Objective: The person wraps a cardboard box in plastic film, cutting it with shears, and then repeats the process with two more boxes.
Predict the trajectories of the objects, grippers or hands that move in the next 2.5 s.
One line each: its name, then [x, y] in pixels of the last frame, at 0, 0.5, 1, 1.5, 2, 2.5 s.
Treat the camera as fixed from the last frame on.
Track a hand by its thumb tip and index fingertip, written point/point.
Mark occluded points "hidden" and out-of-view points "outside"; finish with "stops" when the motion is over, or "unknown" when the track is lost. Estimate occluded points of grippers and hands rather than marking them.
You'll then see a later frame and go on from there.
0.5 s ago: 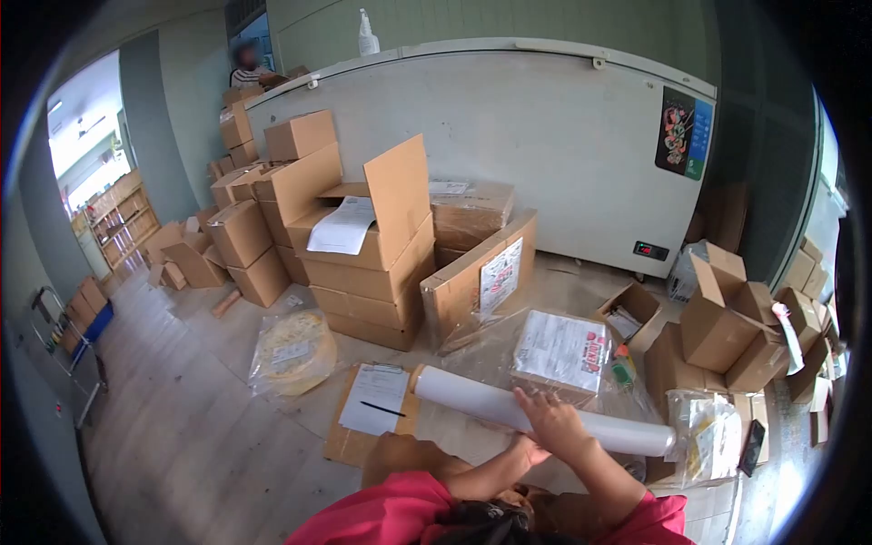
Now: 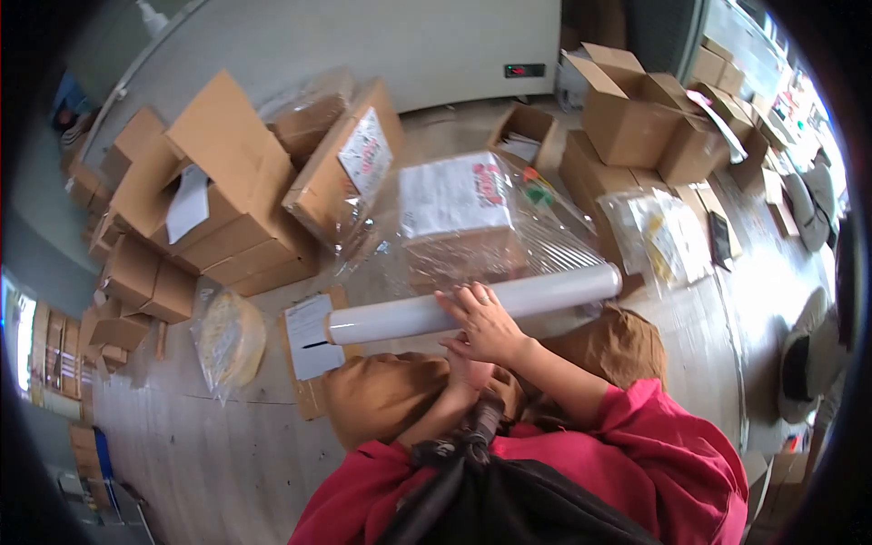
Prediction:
dark-handled shears: hidden hidden hidden hidden [663, 399] [714, 367]
left hand: [455, 317]/[485, 304] [457, 306]/[477, 304] [517, 363]/[506, 354] [516, 366]/[507, 364] [526, 340]/[515, 333] [471, 307]/[470, 321]
right hand: [449, 342]/[445, 295] [465, 342]/[463, 323] [667, 399]/[665, 397] [639, 412]/[646, 399] [667, 406]/[673, 395] [707, 377]/[712, 373]

